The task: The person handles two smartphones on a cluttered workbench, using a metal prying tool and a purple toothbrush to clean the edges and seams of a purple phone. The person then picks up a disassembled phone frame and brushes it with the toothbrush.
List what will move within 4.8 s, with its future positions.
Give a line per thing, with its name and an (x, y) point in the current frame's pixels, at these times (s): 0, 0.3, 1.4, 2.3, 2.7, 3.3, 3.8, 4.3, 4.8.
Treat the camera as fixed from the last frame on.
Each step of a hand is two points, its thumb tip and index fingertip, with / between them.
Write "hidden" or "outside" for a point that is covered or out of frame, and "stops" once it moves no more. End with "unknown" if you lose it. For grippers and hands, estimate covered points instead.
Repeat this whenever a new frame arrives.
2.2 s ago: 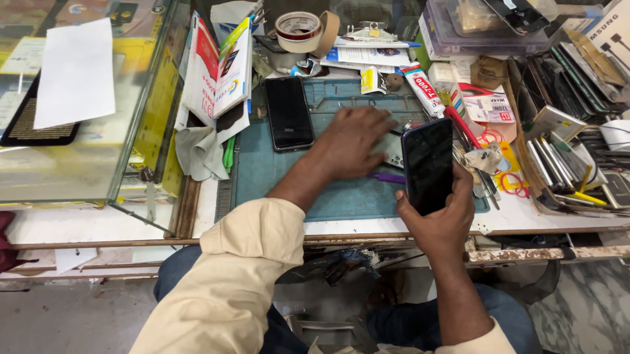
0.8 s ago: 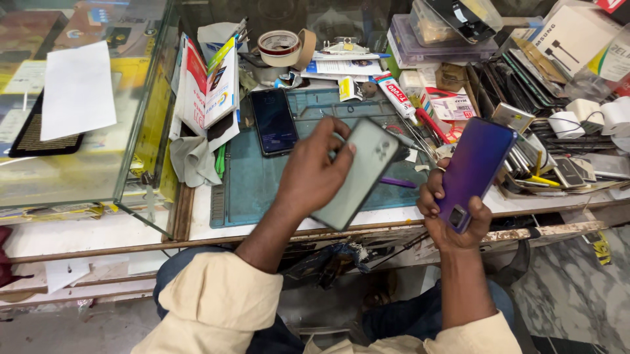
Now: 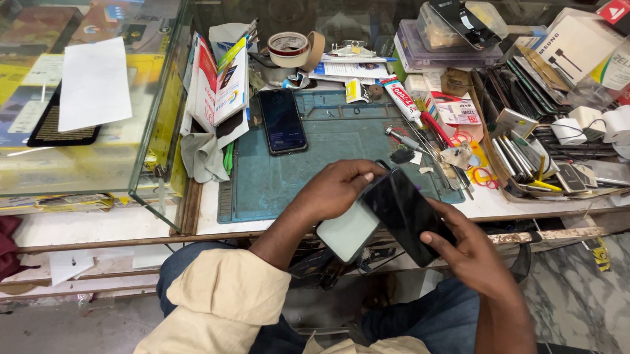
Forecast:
purple-backed smartphone: (408, 216) (423, 222) (429, 213) (428, 195) (435, 219) (427, 207) (428, 204) (429, 215) (407, 192)
grey-green smartphone: (351, 225) (363, 243) (422, 194) (431, 179) hidden hidden hidden hidden hidden
worn wooden drawer: (537, 233) (537, 233) (537, 233) (537, 233) (537, 233) (537, 233) (537, 233) (537, 233) (516, 230)
left hand: (378, 174)/(386, 171) (402, 206)/(393, 198) (415, 231)/(421, 184) (402, 199)/(411, 185) (405, 216)/(414, 199) (403, 206)/(411, 191) (403, 204)/(410, 191) (403, 218)/(403, 202) (386, 184)/(377, 189)
right hand: (423, 238)/(423, 202) (445, 226)/(458, 191) (446, 215)/(475, 197) (479, 206)/(487, 201) (500, 246)/(475, 210) (467, 229)/(459, 212) (452, 229)/(448, 218) (457, 226)/(459, 215) (435, 247)/(455, 242)

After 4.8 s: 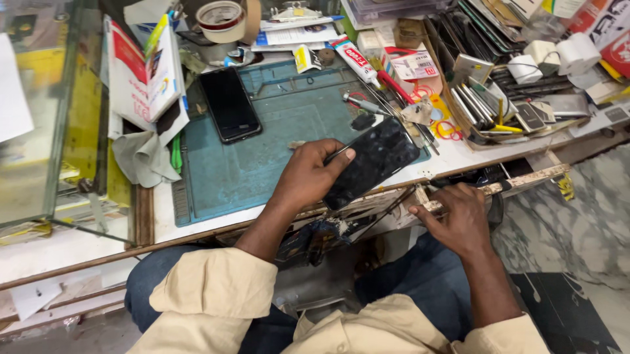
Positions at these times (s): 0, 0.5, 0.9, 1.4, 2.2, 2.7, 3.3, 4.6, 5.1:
purple-backed smartphone: (372, 162) (426, 188) (494, 220) (461, 202) (449, 195) (449, 195) (449, 195) hidden hidden
worn wooden drawer: (492, 184) (510, 211) (515, 200) (515, 200) (515, 200) (515, 200) (515, 200) (508, 173) (508, 171)
black phone with silver edge: hidden (548, 186) (548, 186) (548, 186) (548, 186) (545, 177) (520, 179) hidden hidden
left hand: (356, 152)/(348, 158) (397, 196)/(393, 198) (426, 252)/(440, 241) (373, 177)/(376, 172) (369, 185)/(371, 181) (371, 187)/(373, 182) (372, 188)/(371, 184) stops
right hand: (414, 209)/(434, 201) (467, 246)/(468, 249) (498, 240)/(491, 231) (458, 195)/(465, 182) (490, 196)/(491, 189) (544, 195)/(553, 183) (517, 195)/(522, 175) (495, 182)/(471, 171) (481, 163)/(467, 158)

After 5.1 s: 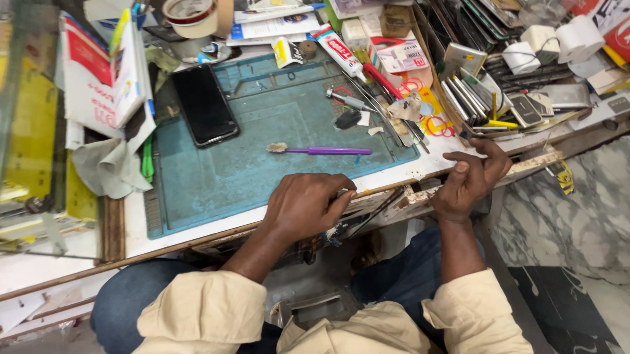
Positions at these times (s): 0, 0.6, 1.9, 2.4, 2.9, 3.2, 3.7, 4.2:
purple toothbrush: (320, 150) (320, 150) (320, 150) (320, 150) (320, 150) (327, 153) (228, 127) (238, 123)
silver phone display frame with flex cable: hidden hidden hidden hidden outside (377, 38) (315, 123) (303, 141)
left hand: (349, 196)/(349, 192) (349, 198)/(348, 192) (354, 195)/(350, 192) (351, 194)/(353, 188) (336, 173)/(336, 157) (310, 161)/(307, 150) (223, 152)/(214, 147) (236, 151)/(227, 147)
right hand: (461, 162)/(448, 155) (434, 143)/(433, 142) unknown

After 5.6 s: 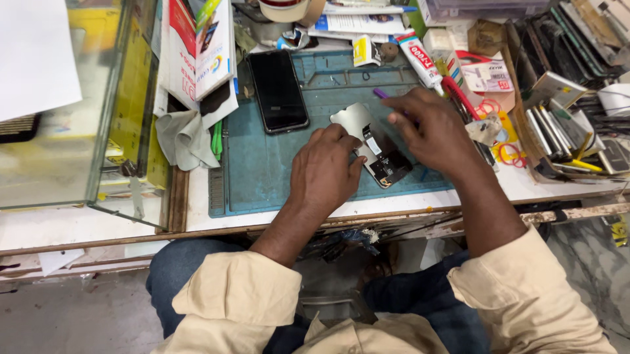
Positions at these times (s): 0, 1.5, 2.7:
purple toothbrush: (384, 97) (400, 115) (400, 115)
left hand: (361, 162)/(356, 146) (370, 173)/(358, 149) (374, 168)/(361, 145)
right hand: (387, 123)/(384, 103) (402, 185)/(396, 173) (412, 184)/(404, 173)

